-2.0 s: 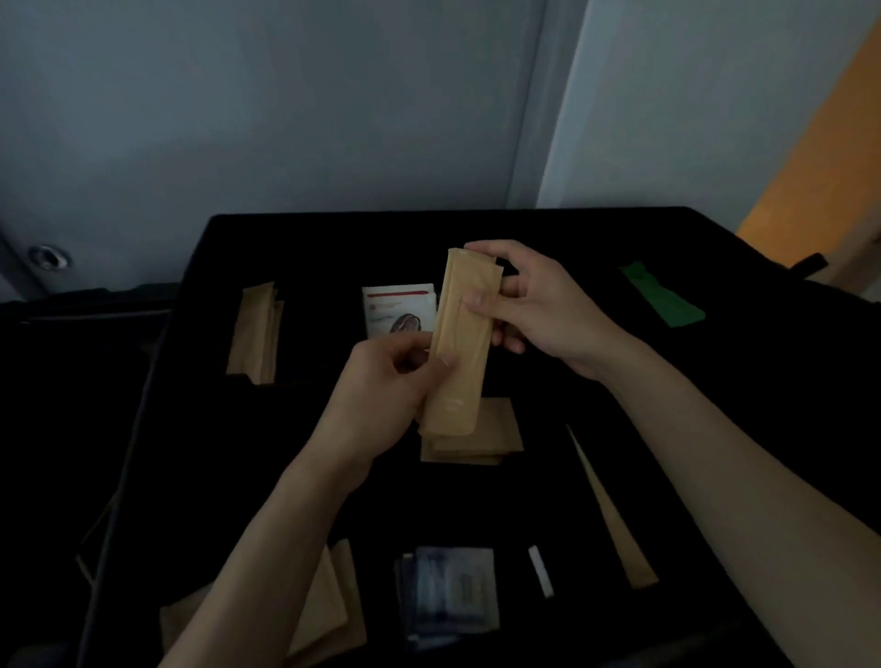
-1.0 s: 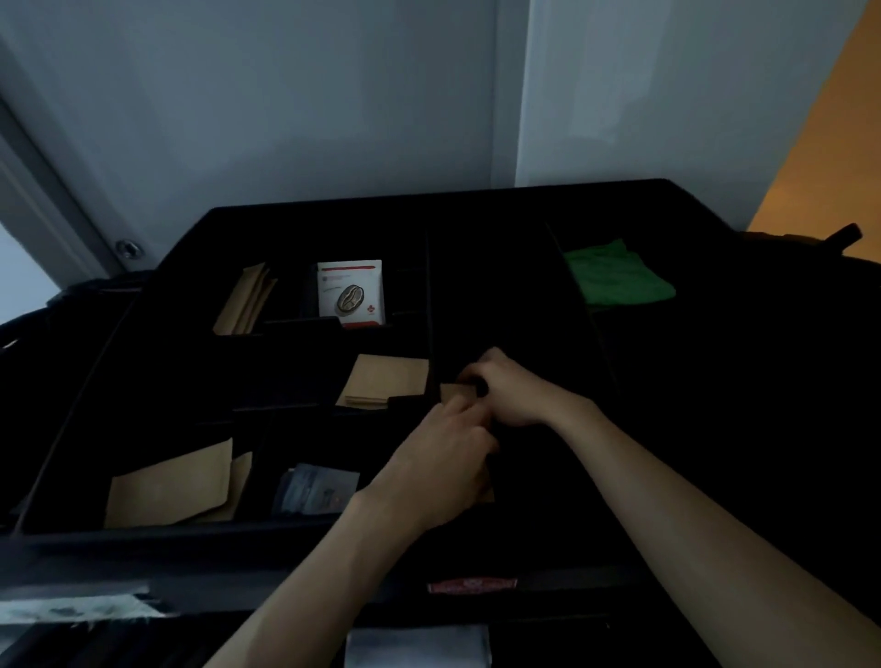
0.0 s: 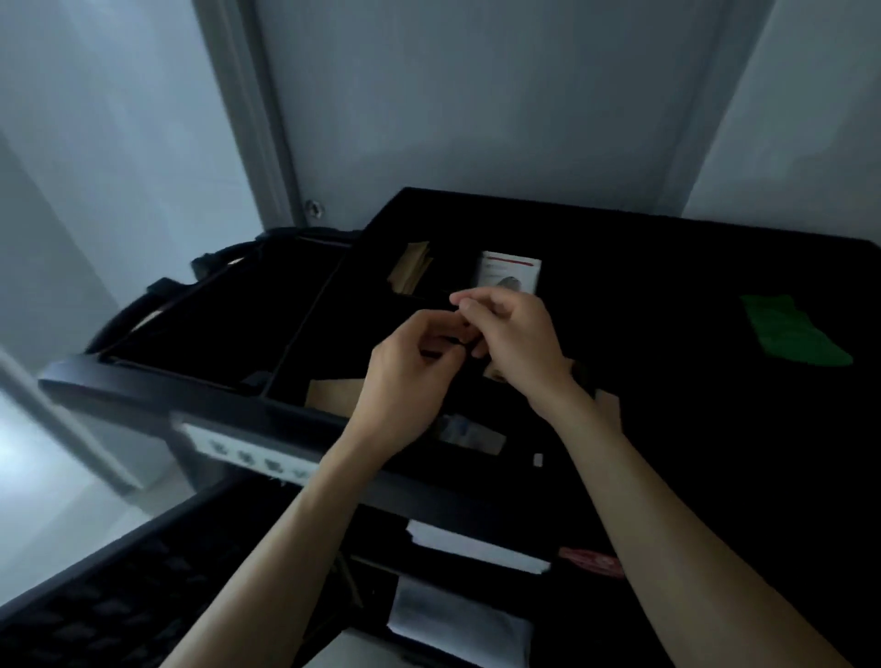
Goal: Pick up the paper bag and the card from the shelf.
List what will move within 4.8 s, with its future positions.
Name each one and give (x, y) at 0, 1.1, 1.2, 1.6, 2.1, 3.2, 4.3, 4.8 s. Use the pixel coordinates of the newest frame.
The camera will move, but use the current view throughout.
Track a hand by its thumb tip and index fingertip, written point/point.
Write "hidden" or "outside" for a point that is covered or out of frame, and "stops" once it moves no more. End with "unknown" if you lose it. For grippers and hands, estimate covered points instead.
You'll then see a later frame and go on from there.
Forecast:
left hand: (458, 348)/(474, 324) outside outside outside outside outside outside outside
right hand: (468, 297)/(451, 296) outside outside outside outside outside outside outside

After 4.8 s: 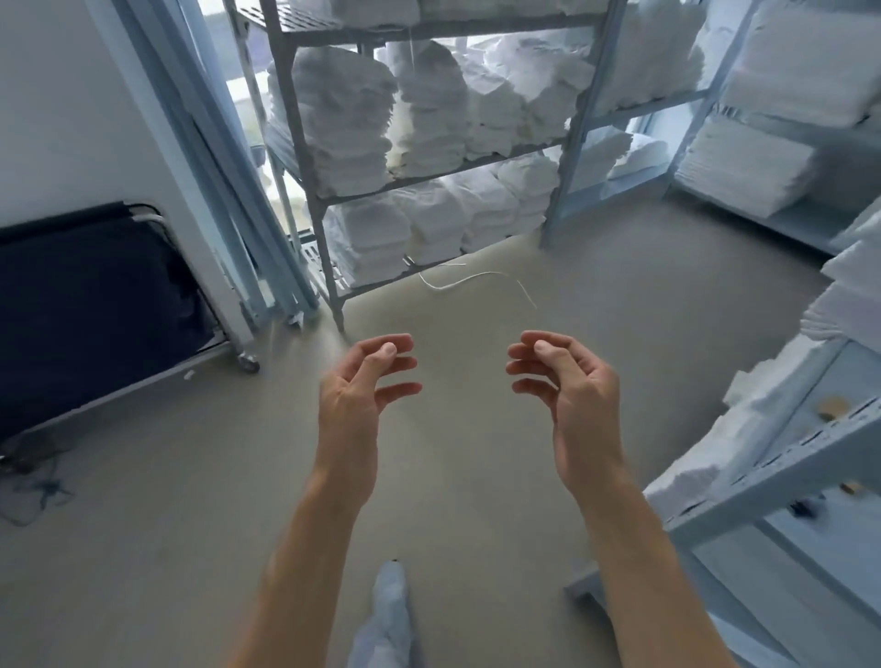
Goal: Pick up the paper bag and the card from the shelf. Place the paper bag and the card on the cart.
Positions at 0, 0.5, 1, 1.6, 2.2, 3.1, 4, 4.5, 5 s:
brown Glow Up paper packets: (833, 409) (833, 409) (833, 409) (833, 409) (833, 409) (864, 426) outside outside outside
white and red coffee sachets: hidden outside outside outside outside outside outside outside (848, 312)
left hand: (392, 353)/(412, 347) (557, 193)/(572, 196) (686, 159)/(695, 167) (842, 262)/(852, 271) (865, 343)/(867, 354) (866, 425)/(865, 424) outside outside (870, 292)/outside
right hand: (539, 348)/(520, 342) (624, 223)/(611, 215) (741, 187)/(734, 178) (851, 287)/(844, 285) (855, 355)/(862, 355) outside outside outside (867, 297)/(863, 313)

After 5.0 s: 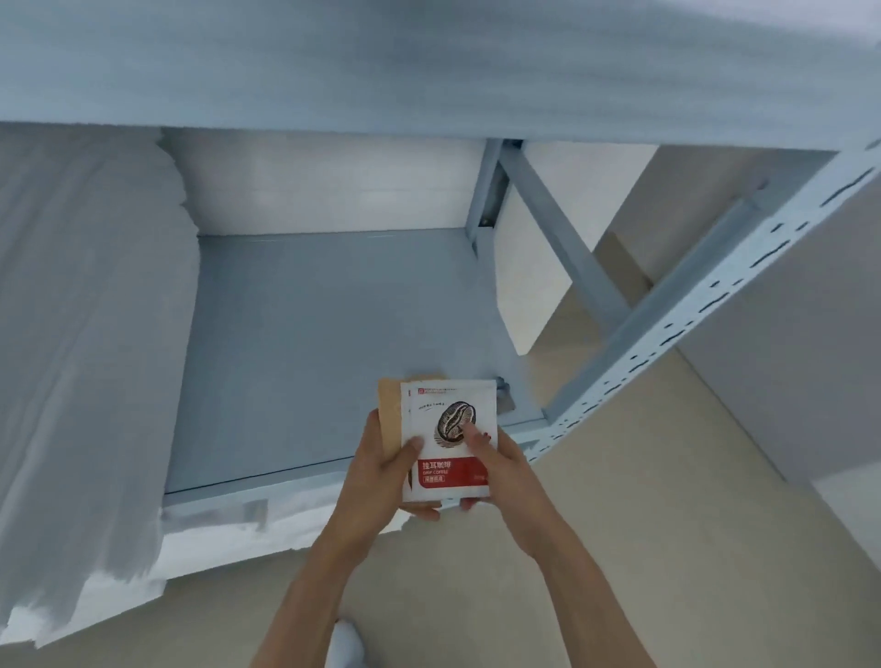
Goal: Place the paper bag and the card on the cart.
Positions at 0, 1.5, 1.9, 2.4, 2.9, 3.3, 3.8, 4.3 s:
brown Glow Up paper packets: (392, 427) outside outside outside outside (833, 87) (792, 50) (724, 29)
white and red coffee sachets: (452, 438) outside outside outside outside (867, 105) (810, 63) (748, 41)
left hand: (423, 434)/(415, 409) outside outside outside outside (840, 86)/(832, 80) (798, 49)/(789, 47) (729, 27)/(720, 24)
right hand: (460, 425)/(448, 422) outside outside outside outside (880, 96)/(871, 99) (822, 55)/(814, 56) (755, 34)/(751, 34)

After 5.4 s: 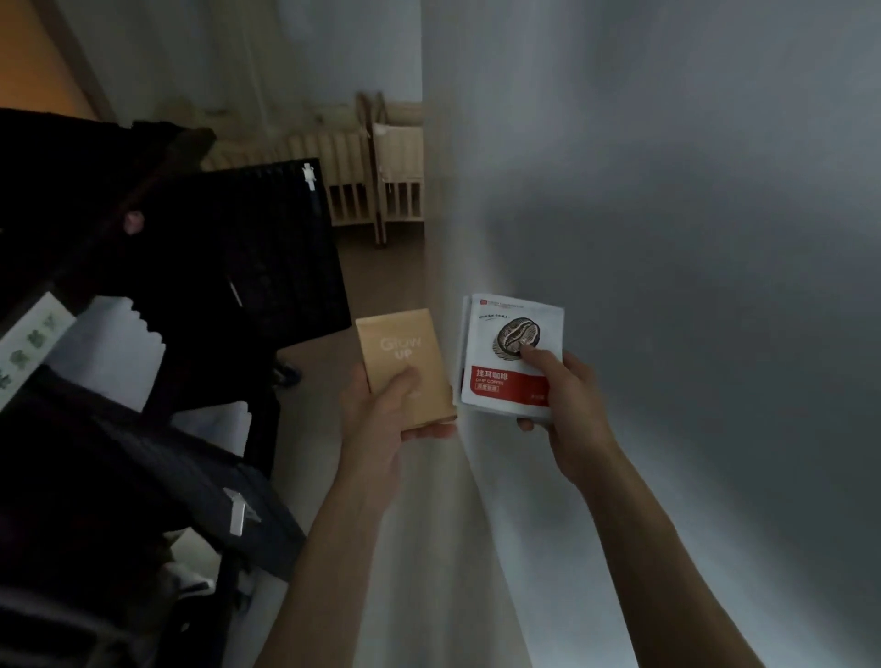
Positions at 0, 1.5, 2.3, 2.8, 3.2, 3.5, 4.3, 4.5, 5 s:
brown Glow Up paper packets: (406, 369) (176, 217) outside outside outside outside outside outside outside
white and red coffee sachets: (512, 355) (207, 217) (9, 187) outside outside outside outside stops
left hand: (417, 375)/(408, 356) (201, 223)/(189, 218) outside outside outside outside outside outside outside
right hand: (519, 357)/(509, 356) (208, 201)/(206, 217) (1, 157)/outside outside outside outside outside outside outside

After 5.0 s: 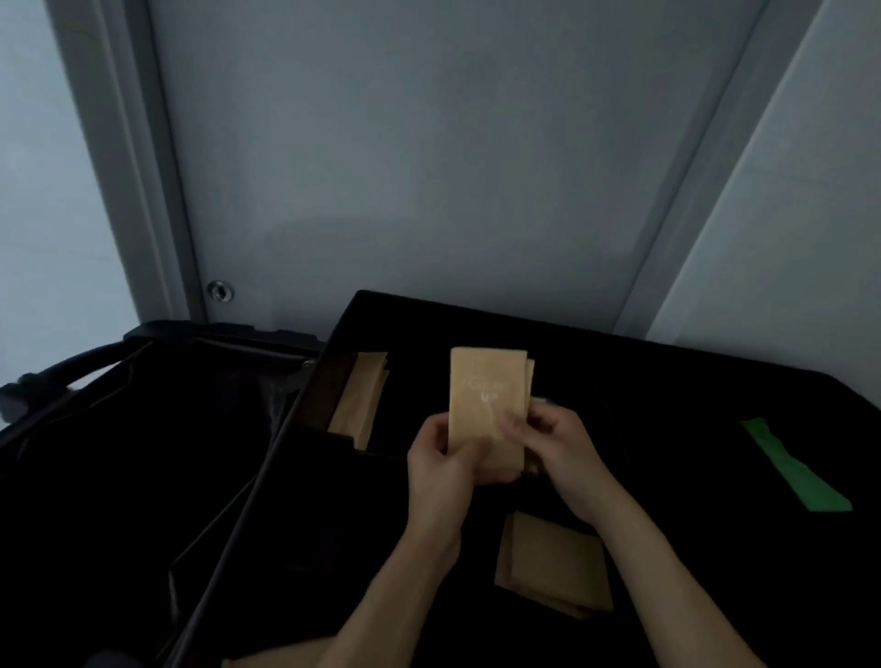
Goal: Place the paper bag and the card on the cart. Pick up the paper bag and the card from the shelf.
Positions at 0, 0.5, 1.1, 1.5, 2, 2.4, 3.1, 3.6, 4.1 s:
brown Glow Up paper packets: (489, 409) (386, 561) outside outside outside outside hidden hidden hidden
left hand: (485, 435)/(480, 421) (297, 442)/(319, 440) outside/(317, 613) outside/(325, 623) outside/(288, 585) unknown
right hand: (497, 410)/(487, 409) (408, 540)/(386, 487) outside/(325, 667) outside (279, 610)/(276, 581) unknown

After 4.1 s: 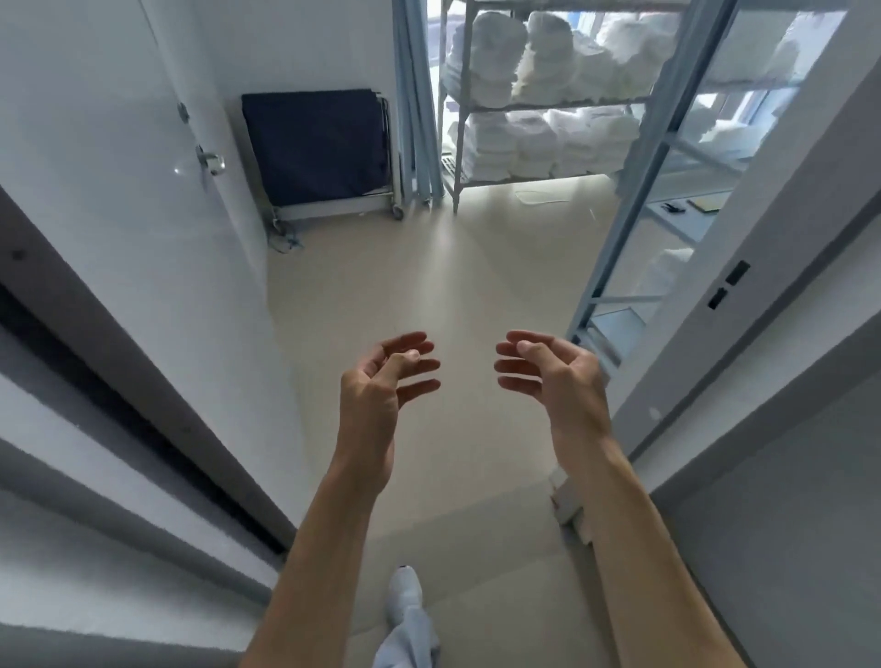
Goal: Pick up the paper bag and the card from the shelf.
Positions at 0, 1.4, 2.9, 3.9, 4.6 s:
left hand: (407, 357)/(424, 341) (491, 65)/(496, 67) (634, 45)/(640, 43) (746, 95)/(746, 98) (708, 187)/(725, 197)
right hand: (523, 344)/(510, 339) (531, 63)/(525, 66) (664, 54)/(661, 54) (738, 105)/(741, 106) (679, 187)/(671, 192)

